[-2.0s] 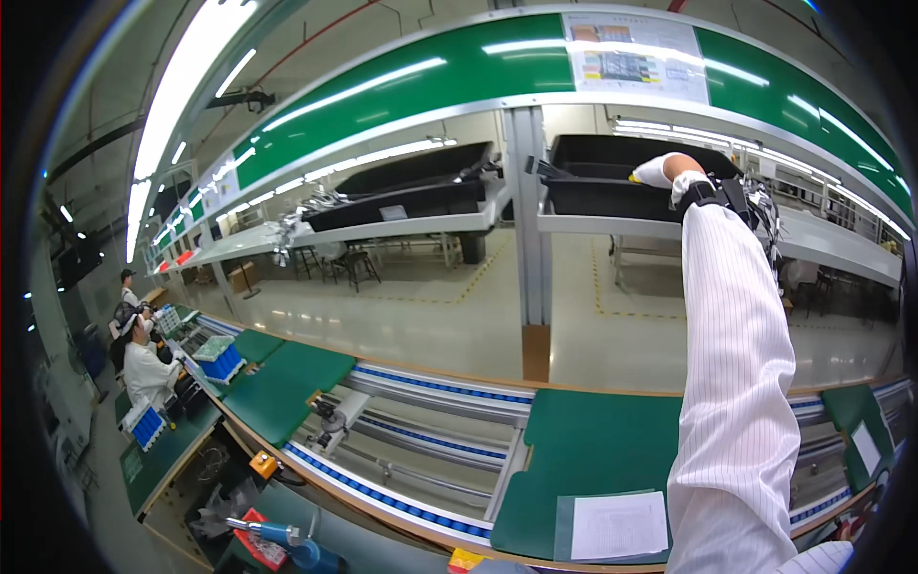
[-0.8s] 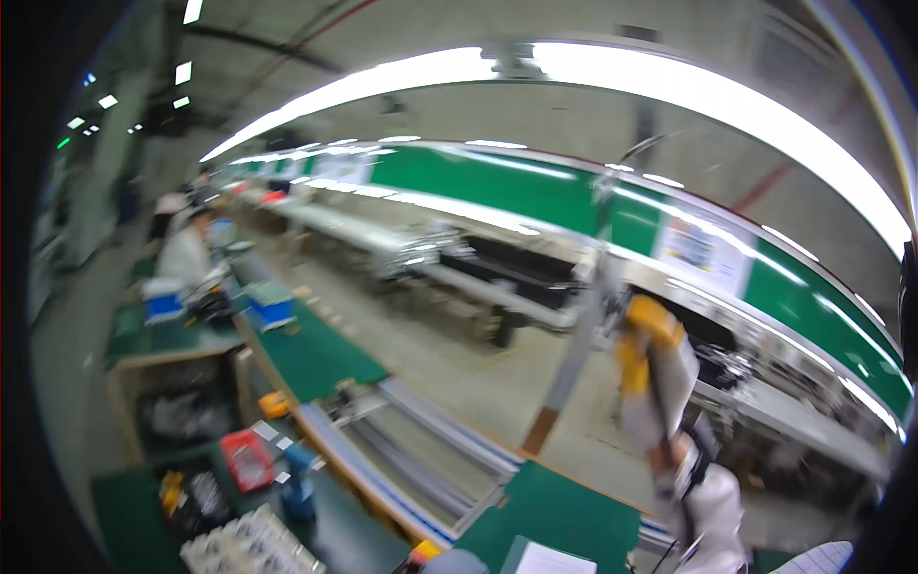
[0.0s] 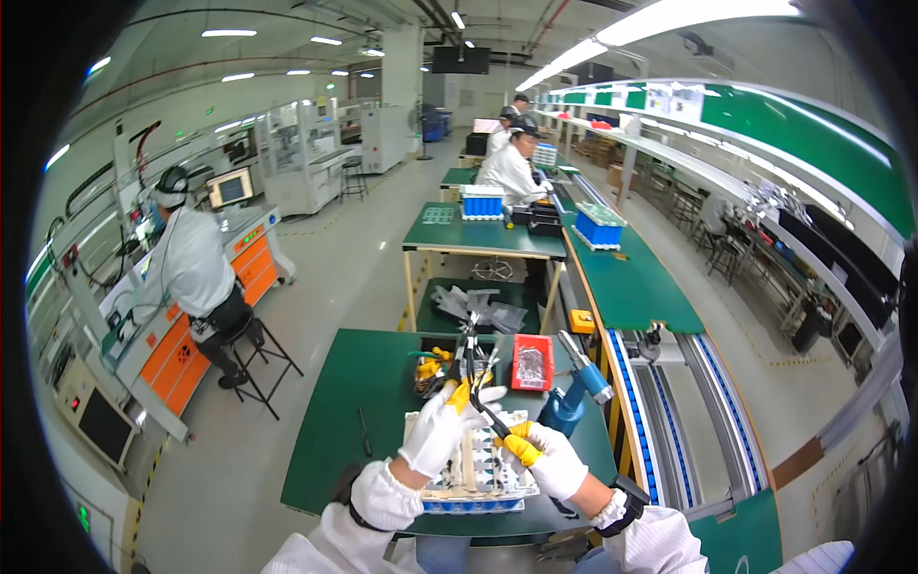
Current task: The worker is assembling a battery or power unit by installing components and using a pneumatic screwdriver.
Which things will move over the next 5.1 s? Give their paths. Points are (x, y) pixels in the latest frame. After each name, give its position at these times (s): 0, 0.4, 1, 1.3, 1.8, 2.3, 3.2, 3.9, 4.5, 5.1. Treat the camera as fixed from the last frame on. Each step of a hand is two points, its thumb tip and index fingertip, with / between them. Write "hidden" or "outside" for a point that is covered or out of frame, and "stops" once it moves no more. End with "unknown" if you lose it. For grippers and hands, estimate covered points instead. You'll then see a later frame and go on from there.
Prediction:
black wire harness: (488, 413) (526, 424) (521, 453) (512, 461) (516, 461) (525, 444) (522, 449) (494, 458) stops
left hand: (455, 393)/(480, 387) (517, 409)/(537, 400) (489, 466)/(483, 435) (464, 454)/(460, 434) (470, 440)/(473, 431) (488, 456)/(485, 460) (495, 449)/(494, 436) (467, 484)/(464, 477) (472, 488)/(475, 490) (457, 479)/(448, 428)
right hand: (507, 443)/(497, 448) (526, 441)/(520, 442) (543, 438)/(544, 427) (540, 440)/(537, 428) (545, 438)/(542, 423) (544, 438)/(538, 429) (541, 443)/(540, 434) (519, 466)/(521, 457) (506, 491)/(506, 482) (510, 483)/(515, 481)

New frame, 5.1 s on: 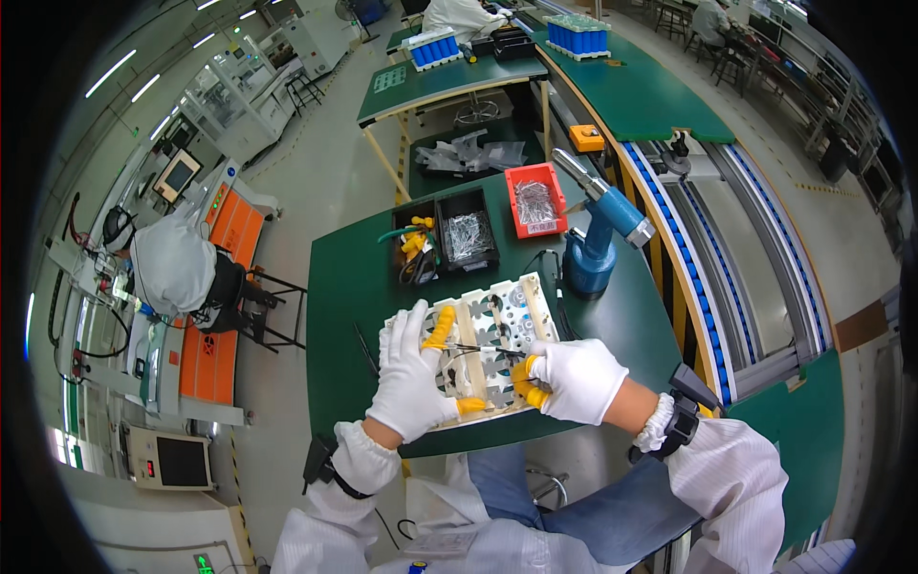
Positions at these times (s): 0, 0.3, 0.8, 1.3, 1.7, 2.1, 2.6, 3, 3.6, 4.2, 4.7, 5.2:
black wire harness: (514, 356) (517, 357) (519, 358) (514, 360) (507, 360) (500, 360) (500, 363) (501, 354) (492, 353) (494, 352) (489, 354) (542, 338)
left hand: (468, 391)/(439, 328) (473, 404)/(461, 332) (466, 231)/(465, 218) (463, 247)/(464, 241) (464, 244)/(462, 234) (467, 226)/(464, 216) (460, 236)/(462, 231) (459, 263)/(467, 248) (475, 412)/(476, 401) (479, 408)/(475, 401) (488, 423)/(487, 407) (499, 422)/(484, 419)
right hand: (532, 387)/(539, 382) (539, 391)/(542, 384) (539, 392)/(542, 383) (539, 396)/(539, 386) (536, 393)/(536, 385) (535, 398)/(532, 388) (533, 400)/(527, 389) (536, 394)/(531, 385) (536, 399)/(527, 387) (537, 397)/(527, 387) (532, 382)/(530, 367) (585, 227)/(616, 214)

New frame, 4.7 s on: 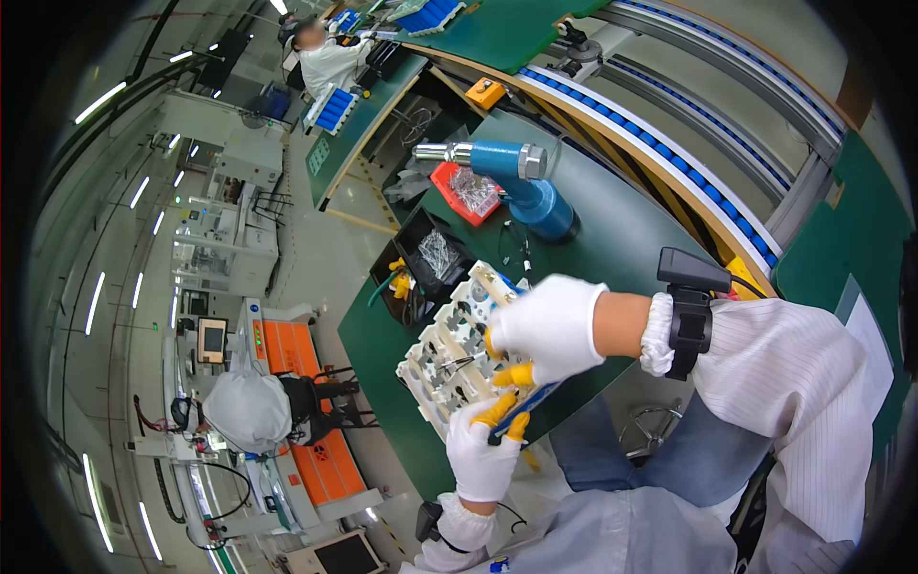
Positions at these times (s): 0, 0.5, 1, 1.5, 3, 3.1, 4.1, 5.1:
black wire harness: (480, 356) (521, 319) stops
blue pneumatic rivet gun: (522, 187) (517, 182) (520, 191) (530, 441) (539, 386) (542, 382) (540, 171) (617, 205)
left hand: (519, 415)/(506, 403) (531, 409)/(514, 413) (537, 405)/(537, 407) (533, 399)/(531, 400) (516, 416)/(502, 395) (516, 412)/(503, 391) (528, 390)/(524, 385) (523, 412)/(513, 382)
right hand: (524, 364)/(520, 350) (505, 182)/(529, 147) (489, 144)/(473, 126) (533, 442)/(539, 410) (550, 401)/(555, 386) (551, 401)/(552, 379) (512, 161)/(512, 158) (595, 184)/(582, 183)

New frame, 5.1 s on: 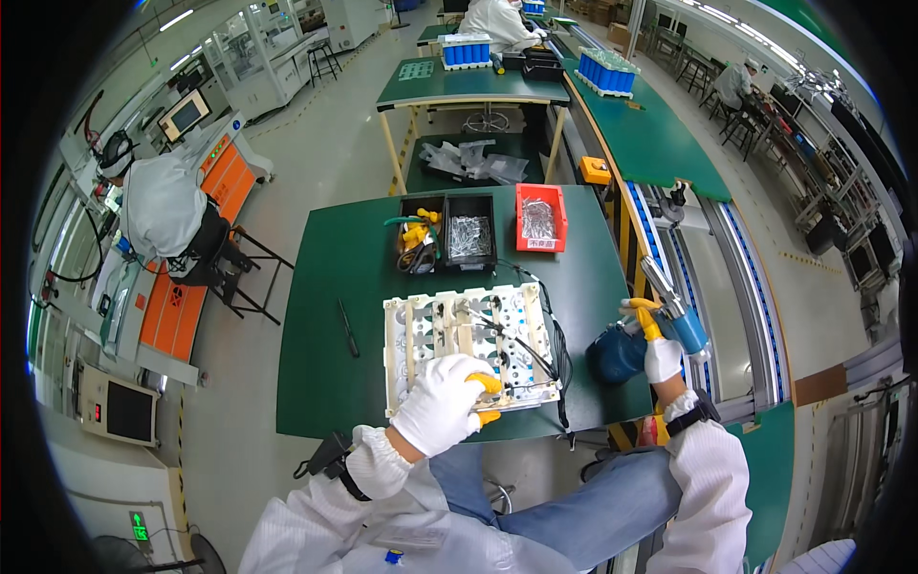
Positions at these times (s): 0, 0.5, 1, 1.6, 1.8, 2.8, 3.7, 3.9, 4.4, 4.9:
black wire harness: (536, 359) (536, 359) (523, 341) (517, 334) (511, 332) (485, 350) (502, 361) (511, 367) (506, 367) (491, 360)
blue pneumatic rivet gun: (654, 333) (634, 316) stops
left hand: (476, 416)/(489, 388) (479, 414)/(494, 390) (487, 361)/(479, 347) (484, 363)/(497, 345) (479, 362)/(498, 349) (467, 356)/(474, 361) (468, 229)/(471, 226) (469, 240)/(469, 238) (473, 232)/(471, 229) (485, 249)/(486, 244)
right hand: (644, 309)/(632, 299) (614, 295)/(610, 285) (532, 368)/(541, 345) (532, 357)/(531, 346) (531, 355)/(528, 343) (510, 361)/(506, 351) (515, 372)/(517, 359) (513, 371)/(516, 359) (516, 375)/(520, 356) (511, 372)/(512, 360)

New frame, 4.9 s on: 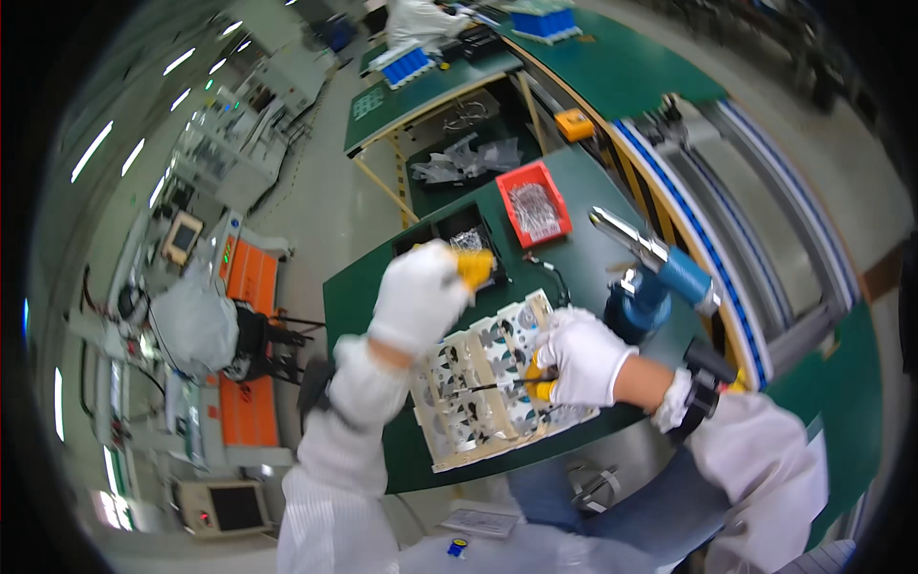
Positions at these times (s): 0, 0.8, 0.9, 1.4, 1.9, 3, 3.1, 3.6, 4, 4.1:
black wire harness: (525, 380) (503, 372) (502, 373) (507, 373) (561, 362) stops
blue pneumatic rivet gun: (657, 284) (657, 284) (657, 284) (657, 284) (657, 284) (590, 410) (588, 406) (605, 395) stops
left hand: (464, 281)/(464, 274) (479, 396)/(480, 391) (479, 396)/(482, 388) (492, 421)/(485, 392) (534, 438)/(497, 388) (535, 420)/(530, 410) (531, 417)/(526, 407) (526, 414)/(518, 401) (522, 414)/(508, 397) (523, 414)/(508, 396)
right hand: (541, 394)/(539, 379) (535, 391)/(528, 369) (533, 391)/(527, 369) (532, 391)/(529, 369) (635, 334)/(661, 313) (581, 434)/(583, 421) (578, 430)/(584, 420) (591, 413)/(587, 398) stops

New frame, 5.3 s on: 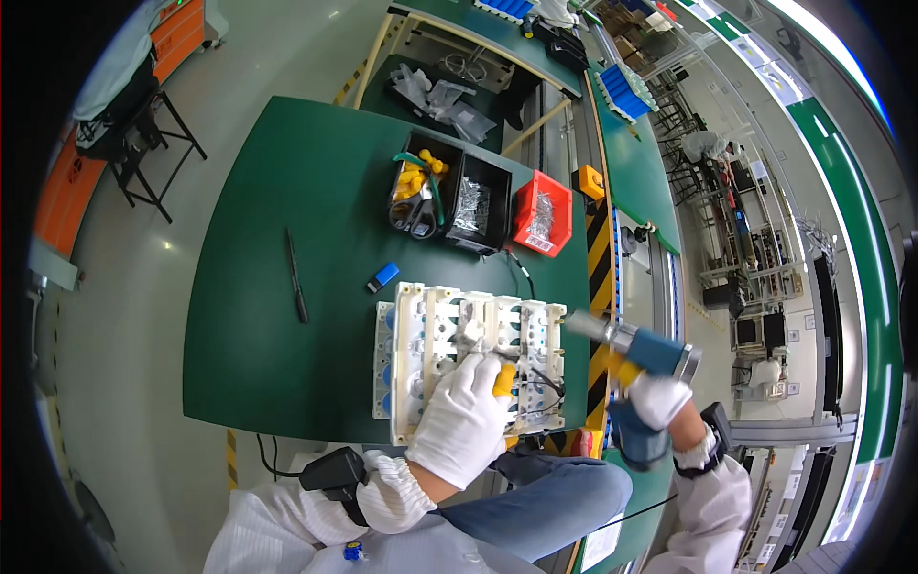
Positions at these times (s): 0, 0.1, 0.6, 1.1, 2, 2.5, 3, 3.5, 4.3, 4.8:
black wire harness: (542, 379) (542, 379) (542, 379) (542, 379) (534, 382) (533, 382) (506, 405) (484, 389) (484, 398) (484, 421)
blue pneumatic rivet gun: (648, 382) (654, 351) (587, 255) (584, 256) (616, 349) stops
left hand: (504, 413)/(499, 382) (504, 427)/(498, 398) (505, 430)/(501, 384) (506, 431)/(498, 379) (475, 379)/(481, 367) (491, 386)/(490, 374) (469, 405)/(469, 387) (453, 391)/(443, 376) (429, 425)/(457, 414) (433, 446)/(454, 433)
right hand: (615, 364)/(604, 354) (636, 320)/(624, 315) (581, 229)/(582, 229) (579, 227)/(580, 224) (600, 346)/(596, 332) (549, 374)/(535, 370) (526, 372)/(524, 355) (494, 399)/(487, 386) (488, 403)/(476, 388) (484, 429)/(463, 423)

